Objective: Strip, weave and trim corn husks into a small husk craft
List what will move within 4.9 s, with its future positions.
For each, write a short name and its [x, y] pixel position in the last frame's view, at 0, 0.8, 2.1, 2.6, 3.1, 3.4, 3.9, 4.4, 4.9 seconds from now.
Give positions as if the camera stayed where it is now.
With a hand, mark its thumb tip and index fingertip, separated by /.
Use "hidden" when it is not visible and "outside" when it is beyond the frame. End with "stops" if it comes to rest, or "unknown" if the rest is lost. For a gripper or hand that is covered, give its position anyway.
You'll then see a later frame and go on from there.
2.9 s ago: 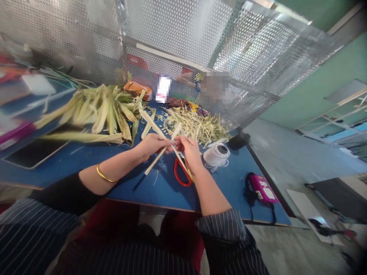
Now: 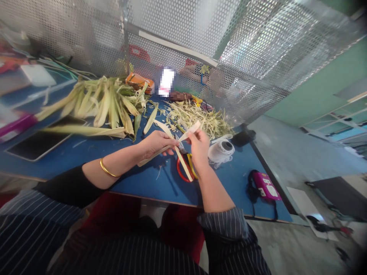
woven corn husk strips: [177, 143] [169, 137] [176, 138] [179, 137] [168, 128] [174, 136] stops
left hand: [180, 142]/[179, 146] [175, 135]/[173, 137] [183, 134]/[179, 140] [180, 142]/[183, 138] [172, 128]/[168, 130] [178, 139]/[174, 140] [178, 138]/[177, 141] [176, 134]/[173, 137] [178, 136]/[174, 136]
right hand: [191, 130]/[192, 131] [174, 143]/[171, 145] [183, 133]/[182, 138] [185, 131]/[184, 139] [175, 138]/[170, 133] [179, 135]/[178, 139] [179, 135]/[180, 141] [189, 140]/[183, 137] [192, 128]/[187, 133]

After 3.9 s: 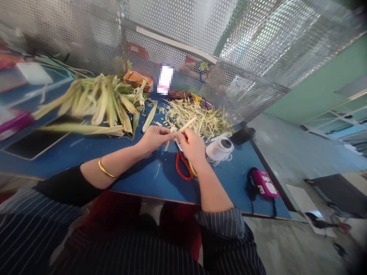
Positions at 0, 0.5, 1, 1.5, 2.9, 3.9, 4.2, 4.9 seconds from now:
woven corn husk strips: [174, 134] [173, 133] [175, 134] [175, 135] [179, 148] [177, 146] [175, 134] [175, 138]
left hand: [177, 136]/[175, 139] [174, 132]/[172, 135] [176, 134]/[172, 134] [175, 135]/[173, 134] [175, 151]/[178, 151] [182, 149]/[175, 152] [181, 135]/[175, 140] [181, 139]/[175, 143]
right hand: [178, 133]/[179, 139] [188, 137]/[181, 135] [191, 126]/[186, 131] [182, 132]/[181, 138] [189, 129]/[187, 134] [222, 129]/[208, 132] [226, 125]/[212, 145] [192, 127]/[188, 130]

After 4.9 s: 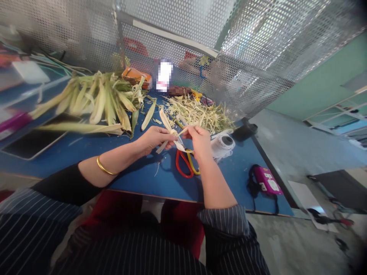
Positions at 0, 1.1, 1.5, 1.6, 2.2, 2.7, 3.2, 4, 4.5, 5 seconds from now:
woven corn husk strips: [174, 136] [169, 124] [170, 129] [169, 128] [171, 133] [177, 142] [178, 143] [170, 127] [169, 125] [168, 126]
left hand: [180, 137]/[174, 141] [170, 121]/[169, 125] [175, 125]/[169, 131] [174, 126]/[167, 131] [177, 127]/[172, 138] [181, 141]/[173, 148] [181, 142]/[176, 149] [174, 130]/[174, 130] [172, 125]/[168, 127] [171, 124]/[168, 130]
right hand: [191, 124]/[187, 128] [159, 140]/[161, 151] [182, 126]/[181, 128] [181, 127]/[180, 130] [180, 126]/[177, 132] [186, 124]/[188, 128] [180, 128]/[179, 133] [164, 141]/[165, 148] [173, 132]/[176, 131] [177, 127]/[170, 138]

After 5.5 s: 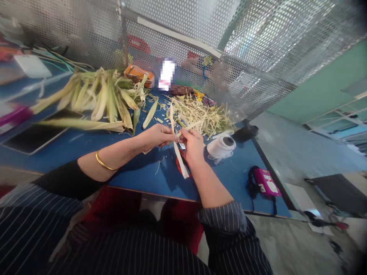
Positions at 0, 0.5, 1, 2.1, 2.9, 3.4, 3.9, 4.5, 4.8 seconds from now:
woven corn husk strips: [175, 138] [175, 139] [177, 138] [171, 125] [171, 126] [163, 116] [171, 127] [175, 124] [180, 124]
left hand: [179, 138]/[174, 143] [179, 144]/[173, 150] [180, 134]/[179, 141] [173, 125]/[177, 125] [173, 124]/[175, 126] [159, 107]/[165, 110] [174, 123]/[174, 127] [177, 126]/[181, 126] [173, 123]/[178, 118]
right hand: [181, 128]/[181, 134] [175, 131]/[176, 137] [189, 124]/[185, 126] [188, 125]/[183, 127] [174, 132]/[174, 126] [178, 128]/[177, 125] [183, 126]/[181, 128] [174, 129]/[174, 132] [180, 128]/[177, 134]

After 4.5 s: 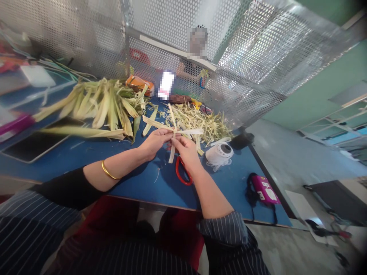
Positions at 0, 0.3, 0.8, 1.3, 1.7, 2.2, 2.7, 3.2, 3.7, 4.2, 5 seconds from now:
woven corn husk strips: [175, 131] [180, 132] [176, 136] [172, 136] [177, 143] [175, 145] [174, 141] [173, 139] [175, 139] [173, 137] [178, 141]
left hand: [177, 134]/[181, 134] [173, 130]/[178, 126] [179, 137]/[178, 140] [176, 132]/[175, 137] [181, 142]/[176, 147] [180, 151]/[175, 159] [174, 142]/[175, 145] [175, 137]/[175, 138] [178, 139]/[179, 139] [177, 138]/[175, 137] [179, 146]/[181, 147]
right hand: [174, 136]/[174, 140] [180, 135]/[177, 142] [175, 140]/[177, 149] [175, 138]/[174, 148] [182, 134]/[181, 140] [179, 139]/[179, 139] [179, 140]/[178, 141] [172, 143]/[169, 143] [178, 138]/[178, 141] [177, 139]/[176, 141] [182, 136]/[183, 142]

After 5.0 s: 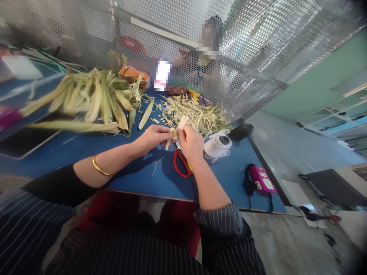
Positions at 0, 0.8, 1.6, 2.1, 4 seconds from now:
woven corn husk strips: [174, 134] [169, 131] [167, 127] [170, 128] [174, 141]
left hand: [175, 138]/[178, 140] [172, 131]/[171, 133] [171, 127]/[169, 129] unknown
right hand: [178, 129]/[179, 135] [178, 131]/[178, 132] [166, 136]/[167, 140] [186, 124]/[184, 126] [177, 130]/[179, 138]

